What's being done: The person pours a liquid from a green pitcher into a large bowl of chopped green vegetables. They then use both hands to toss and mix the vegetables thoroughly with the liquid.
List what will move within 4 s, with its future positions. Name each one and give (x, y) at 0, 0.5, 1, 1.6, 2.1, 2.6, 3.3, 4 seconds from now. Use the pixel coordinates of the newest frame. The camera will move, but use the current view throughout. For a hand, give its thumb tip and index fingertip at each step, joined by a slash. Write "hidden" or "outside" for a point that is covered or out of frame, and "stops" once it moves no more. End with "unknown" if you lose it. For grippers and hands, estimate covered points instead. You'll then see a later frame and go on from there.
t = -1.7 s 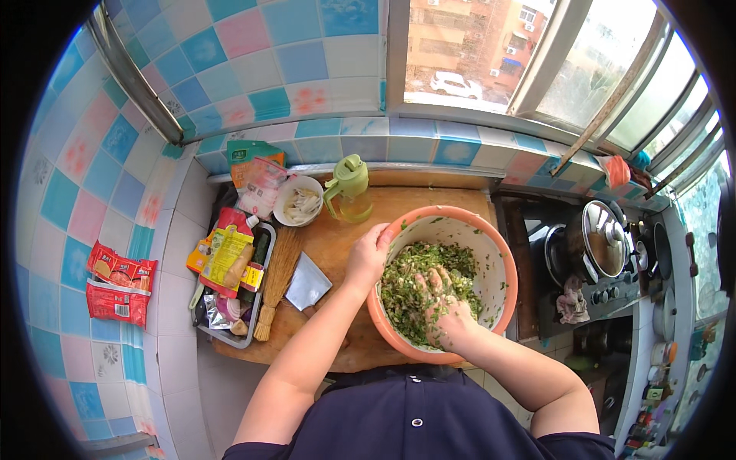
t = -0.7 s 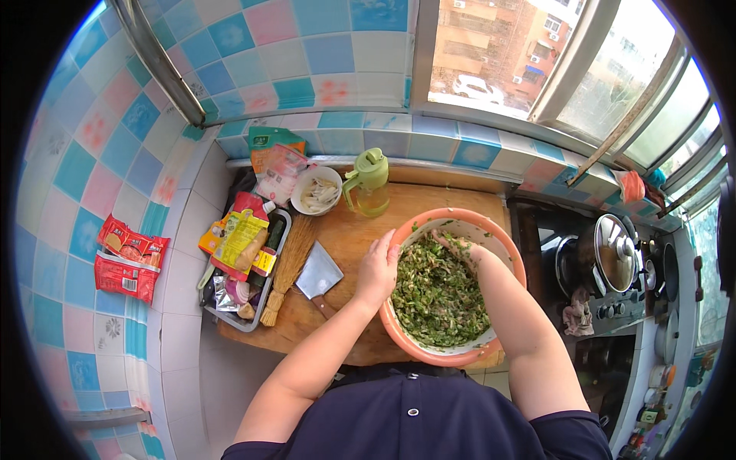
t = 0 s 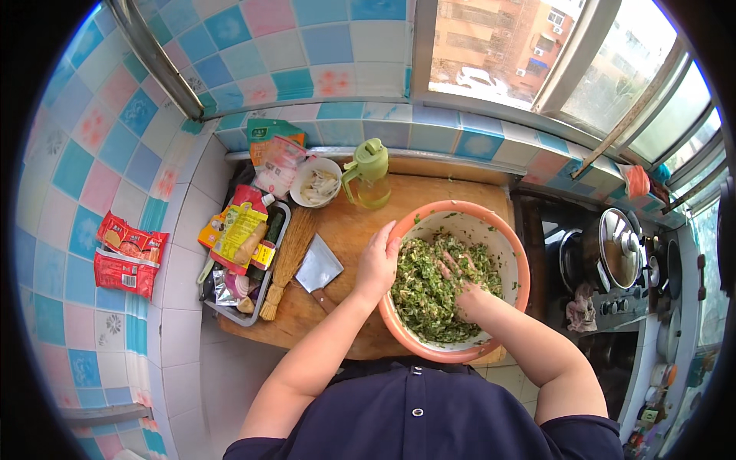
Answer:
left hand: (397, 239)/(392, 224) (397, 235)/(394, 224) (396, 234)/(392, 222) (402, 207)/(398, 194) (374, 272)/(383, 266) (385, 242)/(386, 229) (393, 226)/(392, 215) (379, 234)/(384, 233)
right hand: (464, 315)/(459, 310) (456, 239)/(452, 229) (434, 274)/(428, 266) (471, 280)/(451, 267) (438, 250)/(443, 245) (455, 227)/(455, 235) (441, 298)/(421, 284) (424, 228)/(427, 227)

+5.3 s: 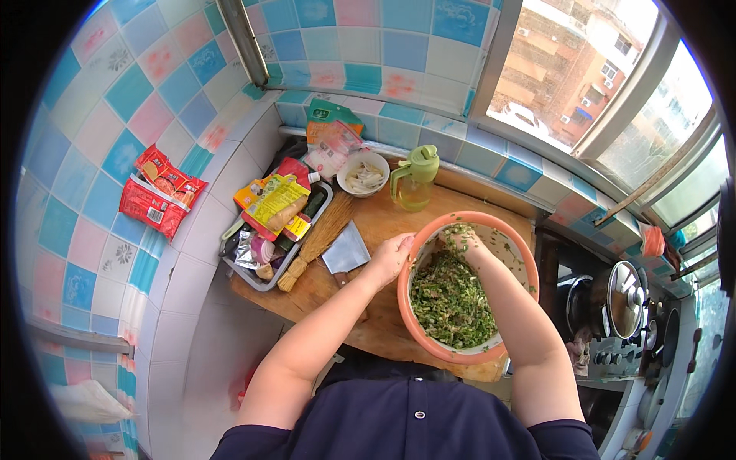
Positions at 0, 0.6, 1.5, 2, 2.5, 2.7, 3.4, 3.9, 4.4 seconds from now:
chopped green vegetable mixture: (453, 299) (458, 293) (463, 282) (463, 283) (462, 285) (464, 289) (459, 301) (463, 293) (454, 301)
left hand: (411, 237)/(416, 237) (418, 231)/(419, 227) (421, 240)/(417, 227) (422, 243)/(417, 229) (420, 242)/(414, 228) (422, 242)/(416, 229) (423, 244)/(418, 231) (425, 242)/(420, 231) (426, 238)/(421, 228)
right hand: (446, 244)/(444, 244) (462, 326)/(444, 315) (447, 310)/(427, 302) (486, 318)/(481, 311) (482, 277)/(483, 263) (477, 239)/(474, 234) (471, 324)/(457, 308) (489, 270)/(485, 266) (438, 271)/(438, 270)

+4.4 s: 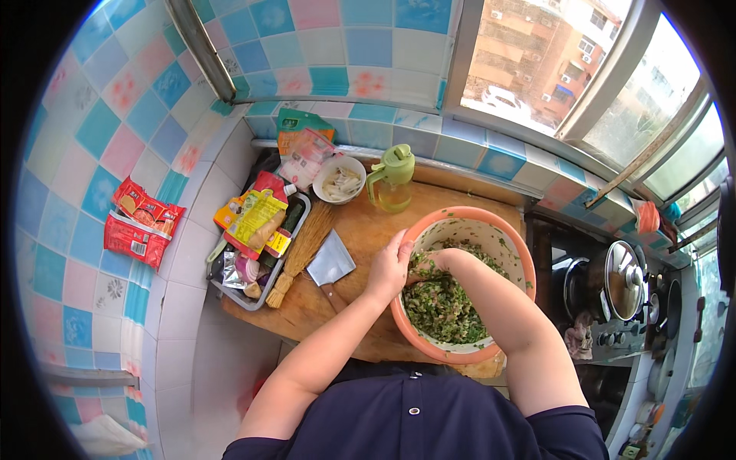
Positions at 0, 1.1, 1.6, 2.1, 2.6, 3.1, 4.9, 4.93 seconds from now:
chopped green vegetable mixture: (449, 299) (454, 295) (454, 308) (454, 307) (460, 302) (456, 301) (464, 311) (464, 311)
left hand: (412, 241)/(406, 230) (411, 245)/(405, 232) (419, 248)/(414, 236) (418, 247)/(415, 236) (430, 234)/(428, 225) (418, 231)/(421, 234) (474, 318)/(502, 291) (478, 323)/(508, 298)
right hand: (429, 270)/(429, 269) (461, 292)/(462, 289) (459, 264)/(445, 263) (466, 275)/(462, 264) (419, 314)/(418, 285) (427, 289)/(425, 284) (528, 257)/(501, 252) (528, 255)/(501, 249)

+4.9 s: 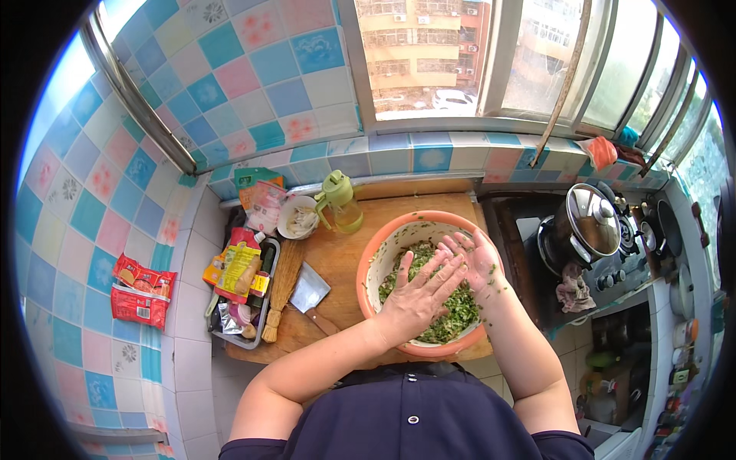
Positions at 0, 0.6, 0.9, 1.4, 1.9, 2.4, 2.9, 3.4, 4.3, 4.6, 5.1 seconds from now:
left hand: (445, 303)/(463, 271) (433, 279)/(446, 262) (421, 271)/(427, 263) (430, 282)/(435, 272) (443, 286)/(449, 267) (450, 314)/(460, 274) (426, 265)/(440, 236) (424, 289)/(430, 256) (471, 301)/(477, 273) (448, 295)/(459, 268) (421, 267)/(438, 250)
right hand: (478, 228)/(454, 233) (466, 252)/(435, 242) (489, 248)/(453, 251) (471, 236)/(449, 244) (454, 242)/(435, 248) (470, 212)/(449, 218) (455, 224)/(428, 228) (483, 229)/(463, 237) (502, 252)/(488, 247) (494, 268)/(491, 252) (465, 293)/(462, 275)

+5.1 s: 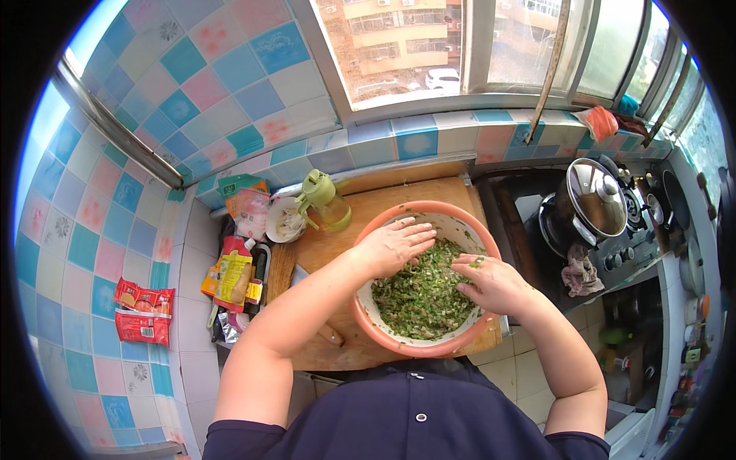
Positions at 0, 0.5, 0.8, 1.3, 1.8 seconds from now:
left hand: (415, 260)/(432, 241) (380, 295)/(373, 286) (369, 285)/(371, 278) (379, 327)/(380, 326) (413, 335)/(427, 331)
right hand: (461, 288)/(458, 269) (457, 296)/(467, 262) (488, 293)/(489, 270) (457, 347)/(469, 337) (438, 340)/(436, 331)

